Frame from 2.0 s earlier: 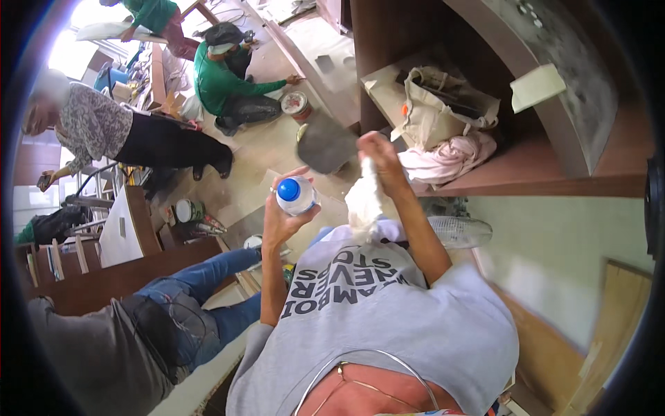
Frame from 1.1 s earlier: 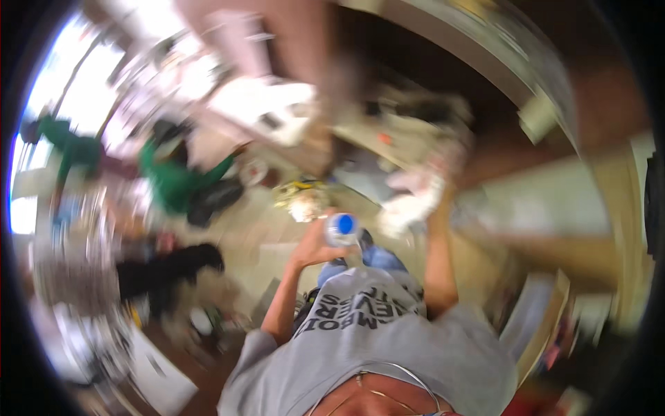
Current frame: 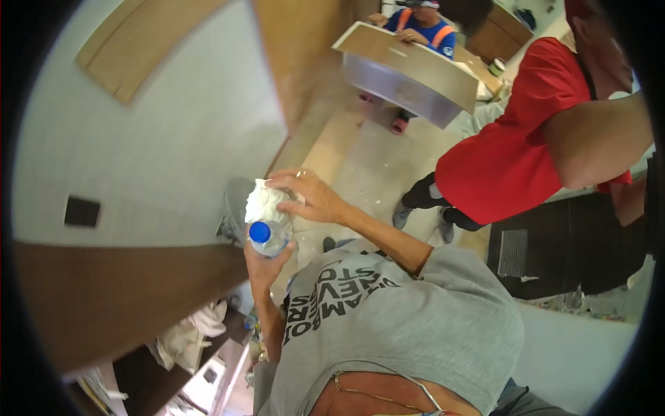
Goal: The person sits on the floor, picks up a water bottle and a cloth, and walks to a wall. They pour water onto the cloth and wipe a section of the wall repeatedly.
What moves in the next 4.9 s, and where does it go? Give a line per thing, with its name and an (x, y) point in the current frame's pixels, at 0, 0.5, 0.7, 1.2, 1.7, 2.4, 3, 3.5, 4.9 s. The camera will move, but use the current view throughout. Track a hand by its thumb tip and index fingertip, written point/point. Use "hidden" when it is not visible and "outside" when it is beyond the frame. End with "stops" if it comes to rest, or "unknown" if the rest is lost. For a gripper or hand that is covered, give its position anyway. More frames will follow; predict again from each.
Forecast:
clear plastic bottle with blue cap: (268, 238) (333, 133) (347, 94) (300, 33) (297, 25) (319, 7) (272, 34) (271, 32) (264, 37)
white cloth: (266, 202) (350, 152) (385, 114) (329, 53) (328, 27) (330, 52) (299, 33) stops
left hand: (292, 245)/(271, 225) (346, 150)/(342, 127) (358, 108)/(359, 87) (314, 35)/(302, 30) (310, 22)/(293, 23) (331, 6)/(306, 4) (284, 37)/(264, 34) (278, 39)/(263, 30) (270, 46)/(254, 35)
right hand: (282, 206)/(273, 180) (345, 131)/(335, 134) (389, 103)/(380, 108) (332, 41)/(328, 41) (323, 16)/(313, 20) (308, 43)/(298, 49) (289, 24)/(278, 27) (293, 15)/(283, 22) (293, 17)/(281, 27)

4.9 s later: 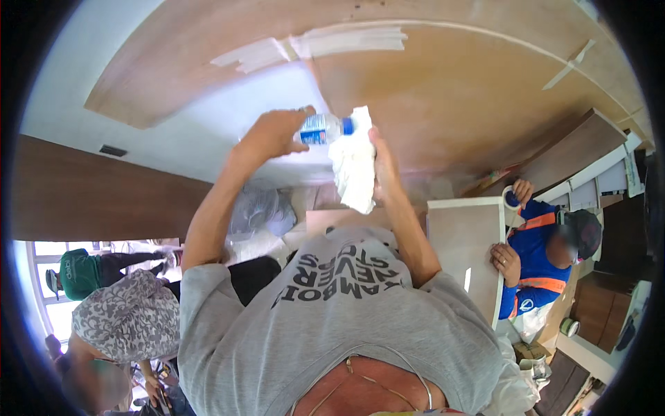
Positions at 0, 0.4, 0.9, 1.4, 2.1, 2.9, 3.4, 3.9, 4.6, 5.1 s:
clear plastic bottle with blue cap: (315, 129) (316, 129) (318, 132) (319, 129) (330, 137) (329, 136) (333, 137) (344, 134) (334, 129) (343, 126)
white cloth: (354, 161) (417, 83) hidden hidden hidden hidden hidden hidden hidden hidden
left hand: (302, 152)/(309, 116) (328, 151)/(305, 117) (333, 152)/(312, 119) (330, 150)/(316, 118) (339, 159)/(328, 127) (338, 158)/(329, 125) (342, 160)/(335, 126) (351, 157)/(345, 121) (344, 150)/(335, 120) (346, 150)/(345, 117)
right hand: (373, 132)/(347, 133) (446, 55)/(443, 43) unknown

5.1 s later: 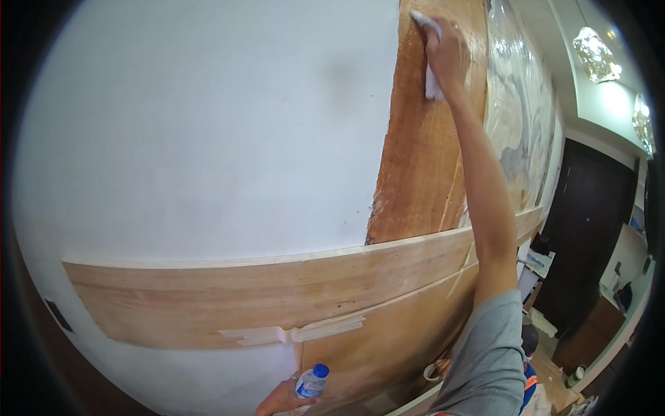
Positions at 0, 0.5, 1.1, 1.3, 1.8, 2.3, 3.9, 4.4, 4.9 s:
clear plastic bottle with blue cap: (310, 385) (313, 388) (315, 398) (318, 399) (317, 382) (340, 387) (303, 383) (298, 384) (309, 376)
white cloth: (430, 56) (429, 61) (436, 272) (386, 356) (380, 366) (387, 392) (343, 401) (341, 402) (351, 382)
left hand: (320, 402)/(308, 377) (326, 405)/(314, 380) (333, 414)/(314, 389) (337, 413)/(316, 389) (332, 401)/(307, 372) (345, 406)/(327, 383) (296, 397)/(293, 377) (292, 396)/(297, 372) (316, 393)/(299, 369)
right hand: (426, 29)/(424, 22) (425, 38)/(422, 29) (442, 243)/(434, 232) (393, 332)/(383, 325) (387, 343)/(370, 339) (394, 365)/(377, 368) (351, 380)/(338, 372) (349, 381)/(333, 373) (359, 355)/(343, 351)

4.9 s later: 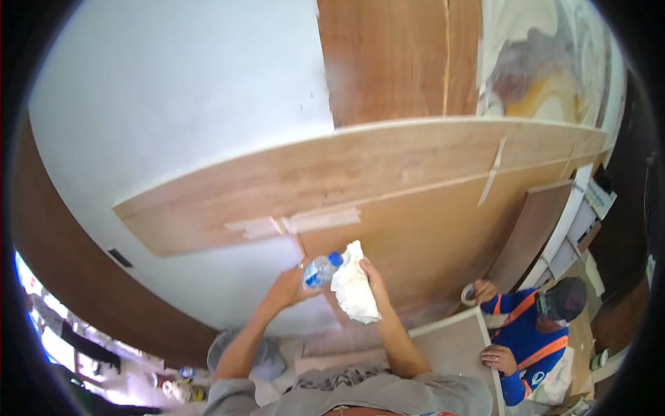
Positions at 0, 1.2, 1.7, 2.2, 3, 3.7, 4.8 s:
clear plastic bottle with blue cap: (317, 274) (320, 272) (320, 273) (320, 278) (312, 288) (328, 290) (333, 298)
white cloth: (354, 285) outside outside outside outside outside outside
left hand: (320, 293)/(310, 266) (325, 298)/(320, 264) (323, 297)/(325, 264) (326, 301)/(329, 271) (320, 308)/(320, 278) (329, 312)/(336, 283) (332, 318)/(339, 288)

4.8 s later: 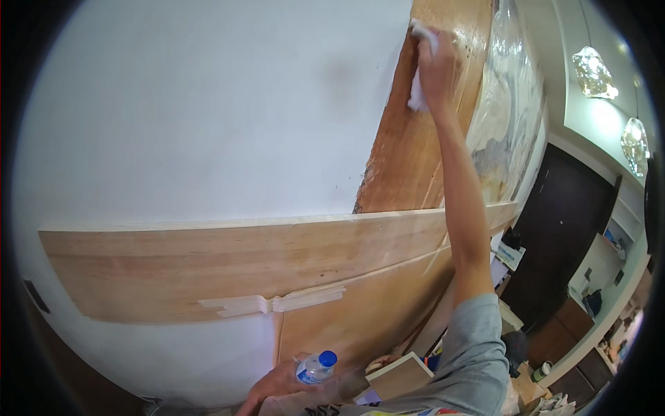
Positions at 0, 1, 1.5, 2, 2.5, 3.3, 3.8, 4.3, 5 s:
clear plastic bottle with blue cap: (314, 370) (305, 376) (299, 382) (305, 376) (308, 374) (328, 367) (329, 369) (321, 370) (321, 375)
white cloth: (421, 66) (446, 61) (426, 76) (444, 82) (462, 74) (455, 100) (462, 59) (452, 60) (436, 52)
left hand: (322, 389)/(315, 360) (312, 396)/(308, 368) (310, 400)/(298, 373) (312, 395)/(305, 371) (319, 392)/(311, 368) (336, 387)/(329, 359) (340, 387)/(332, 359) (332, 389)/(322, 361) (329, 393)/(328, 366)
right hand: (425, 39)/(424, 30) (452, 42)/(453, 33) (435, 53)/(436, 44) (451, 61)/(451, 53) (472, 58)/(471, 52) (467, 75)/(470, 71) (468, 39)/(470, 37) (460, 42)/(459, 36) (444, 30)/(445, 25)

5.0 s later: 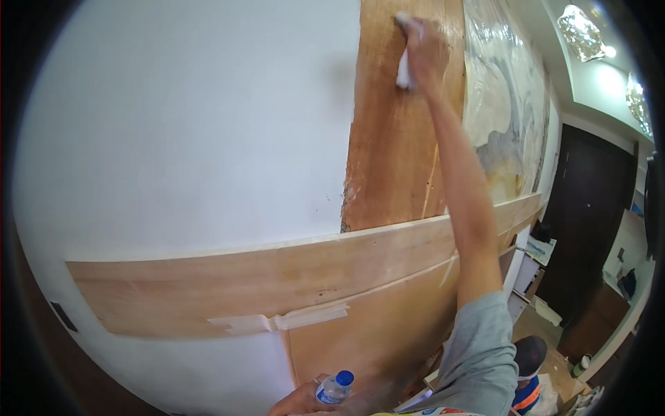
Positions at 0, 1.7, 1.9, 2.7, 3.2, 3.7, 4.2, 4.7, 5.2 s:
clear plastic bottle with blue cap: (332, 390) (335, 387) (329, 390) (346, 401) (339, 411) (338, 415) (345, 414) (319, 409) (328, 387)
white cloth: (405, 54) (395, 36) (388, 70) (392, 278) (383, 360) (377, 384) (383, 415) (349, 403) (366, 388)
left hand: (339, 407)/(341, 381) (339, 406)/(338, 382) (337, 409)/(335, 387) outside/(352, 398) outside/(346, 412) outside/(338, 409) outside/(335, 409) outside/(307, 407) (331, 401)/(320, 380)
right hand: (407, 30)/(408, 23) (394, 3)/(395, 1) (386, 38)/(393, 30) unknown

